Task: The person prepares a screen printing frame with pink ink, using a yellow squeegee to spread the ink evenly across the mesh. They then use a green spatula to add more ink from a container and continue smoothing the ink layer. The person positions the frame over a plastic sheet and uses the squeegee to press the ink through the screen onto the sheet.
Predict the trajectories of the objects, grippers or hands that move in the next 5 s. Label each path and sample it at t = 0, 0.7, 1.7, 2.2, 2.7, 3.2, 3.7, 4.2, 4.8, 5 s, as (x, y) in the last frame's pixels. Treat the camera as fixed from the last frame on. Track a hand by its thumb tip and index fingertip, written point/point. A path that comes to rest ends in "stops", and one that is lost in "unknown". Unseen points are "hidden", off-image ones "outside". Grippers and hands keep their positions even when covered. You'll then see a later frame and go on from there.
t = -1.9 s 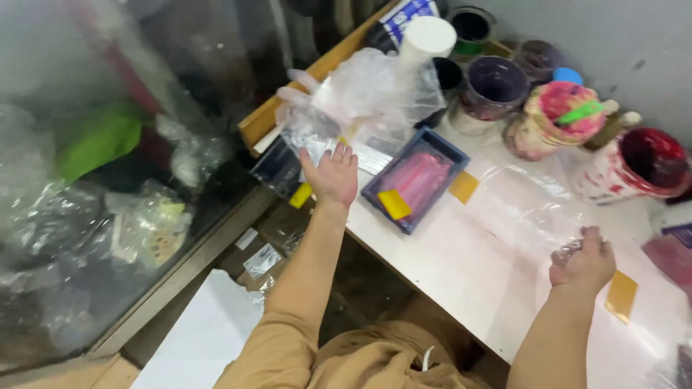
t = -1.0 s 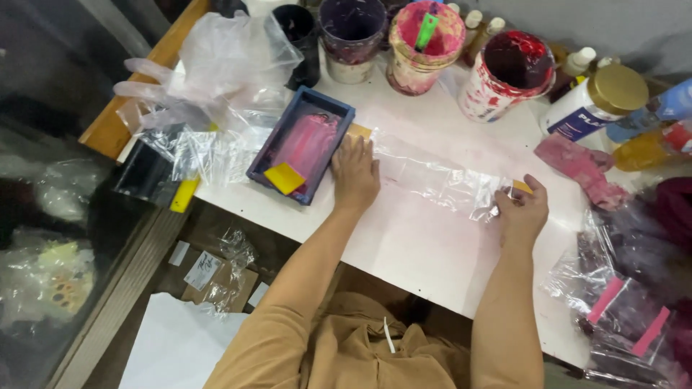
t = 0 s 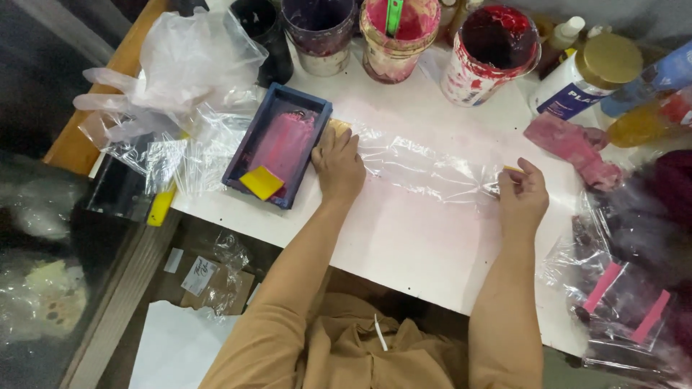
left hand: (352, 151)/(358, 137) (372, 165)/(369, 145) (379, 166)/(370, 150) (376, 163)/(370, 143) (357, 168)/(363, 148) (367, 155)/(358, 144) (371, 162)/(366, 144) stops
right hand: (503, 176)/(520, 162) (480, 181)/(495, 163) (454, 186)/(477, 167) (505, 179)/(504, 168) (473, 195)/(471, 190) (465, 194)/(466, 188) (525, 179)/(529, 173) (486, 191)/(540, 165) (494, 184)/(537, 164) (489, 184)/(532, 163)

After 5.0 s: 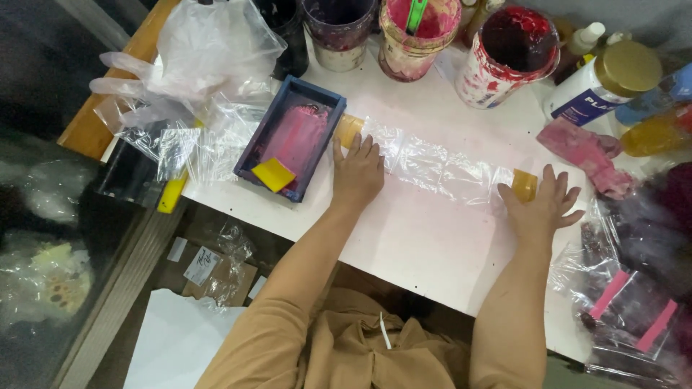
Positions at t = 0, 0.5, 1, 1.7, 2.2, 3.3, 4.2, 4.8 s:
left hand: (383, 159)/(377, 144) (382, 158)/(378, 139) (380, 158)/(378, 139) (367, 158)/(371, 135) (369, 154)/(367, 135) (370, 153)/(370, 129) (391, 157)/(394, 130) (392, 152)/(394, 130)
right hand: (503, 187)/(547, 168) (518, 184)/(554, 170) (522, 186)/(556, 173) (502, 207)/(557, 167) (504, 217)/(556, 169) (497, 196)/(553, 166) (377, 155)/(399, 131) (383, 149)/(408, 134)

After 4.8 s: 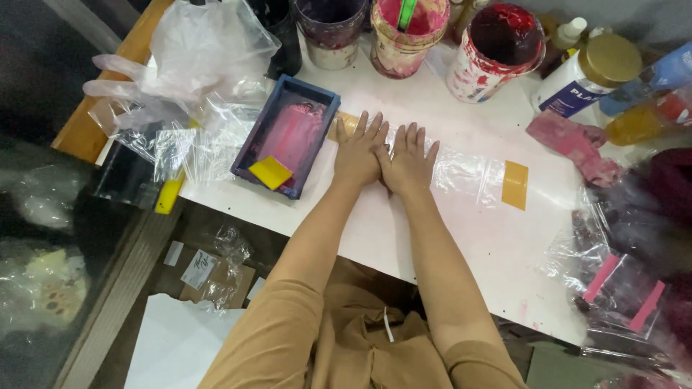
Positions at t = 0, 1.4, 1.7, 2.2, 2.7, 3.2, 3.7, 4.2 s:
left hand: (386, 146)/(387, 125) (391, 148)/(389, 128) (391, 146)/(390, 125) (387, 147)/(388, 129) (385, 146)/(387, 128) (381, 145)/(383, 128) (381, 143)/(384, 125) (361, 130)/(361, 104)
right hand: (377, 143)/(401, 129) (437, 194)/(473, 179) (444, 183)/(481, 167) (392, 159)/(420, 141) (506, 182)/(543, 178) (466, 179)/(497, 165) (481, 176)/(523, 163) (498, 173)/(533, 161)

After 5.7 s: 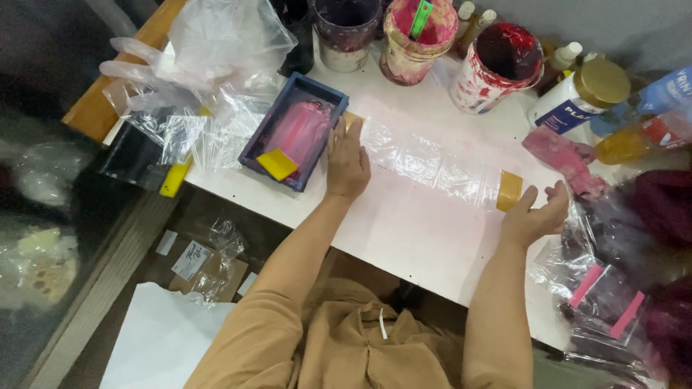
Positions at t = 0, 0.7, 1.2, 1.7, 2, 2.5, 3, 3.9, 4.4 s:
blue screen printing frame: (294, 132) (294, 132) (297, 133) (388, 152) (428, 166) (486, 174) (491, 175) (493, 181) (506, 184)
yellow squeegee: (277, 163) (277, 163) hidden hidden hidden (461, 213) (466, 216) (467, 225) (469, 227)
left hand: (362, 146)/(362, 121) (337, 166)/(293, 105) (324, 166)/(276, 100) (402, 199)/(376, 122) (447, 198)/(408, 136) (454, 197)/(436, 156) (445, 223)/(438, 194) (445, 230)/(439, 197) (441, 228)/(442, 196)
right hand: (534, 192)/(557, 184) (530, 195)/(540, 188) (530, 196)/(537, 190) (400, 211)/(411, 189) (437, 215)/(446, 199) (494, 223)/(510, 212) (502, 225)/(519, 217) (502, 236)/(513, 225) (502, 240)/(517, 231)

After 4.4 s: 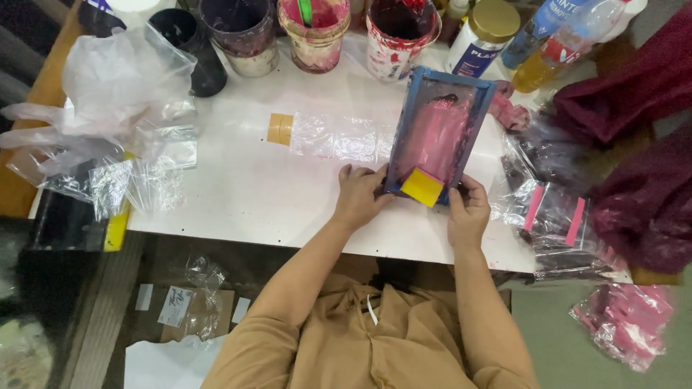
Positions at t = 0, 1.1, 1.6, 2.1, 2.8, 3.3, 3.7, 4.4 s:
blue screen printing frame: (439, 137) (389, 136) (413, 141) (425, 141) (430, 148) stops
yellow squeegee: (423, 187) (393, 182) (414, 184) (422, 182) (428, 188) stops
left hand: (394, 196)/(387, 166) (368, 195)/(355, 172) (387, 195)/(378, 175) (395, 191)/(386, 171) (399, 199)/(392, 178) stops
right hand: (451, 189)/(461, 176) (421, 189)/(426, 165) (447, 187)/(448, 169) (457, 185)/(455, 175) (462, 193)/(458, 187) stops

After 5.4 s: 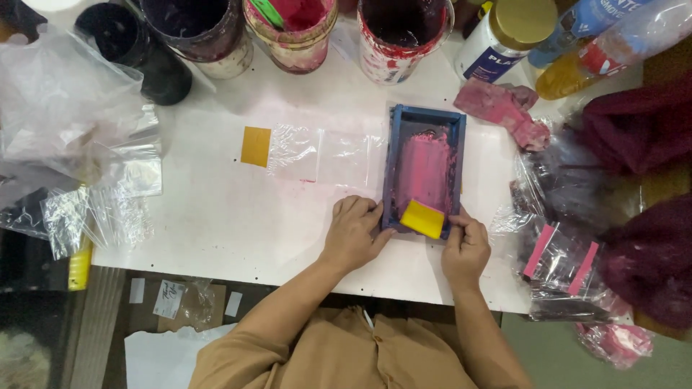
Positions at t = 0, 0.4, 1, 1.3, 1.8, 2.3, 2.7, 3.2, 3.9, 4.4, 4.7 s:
blue screen printing frame: (424, 171) (424, 172) (423, 176) (422, 179) (421, 183) (404, 186) stops
yellow squeegee: (422, 218) (422, 219) (419, 229) (418, 233) (419, 240) (396, 248) stops
pink ink tub: (291, 29) (291, 29) (291, 29) (291, 29) (291, 29) (291, 29) (291, 29) (296, 10) (301, 65) (312, 72) (312, 69)
green spatula: (268, 12) (268, 12) (268, 12) (268, 12) (268, 12) (268, 12) (268, 12) (284, 43) (329, 104) (334, 114) (328, 124)
left hand: (390, 232)/(382, 207) (393, 233)/(382, 206) (392, 230)/(384, 203) (395, 233)/(384, 203) (394, 228)/(382, 201) (394, 183)/(397, 160) (318, 86)/(309, 72) (279, 31)/(286, 37) (287, 104)/(287, 97) (290, 112)/(289, 104) (291, 110)/(292, 103)
right hand: (459, 225)/(451, 222) (461, 226)/(451, 223) (463, 226)/(453, 221) (464, 225)/(454, 219) (466, 224)/(459, 216) (461, 226)/(469, 219) (377, 116)/(390, 87) (272, 49)/(267, 35) (335, 123)/(330, 112) (340, 129)/(336, 121) (330, 137)/(327, 130)

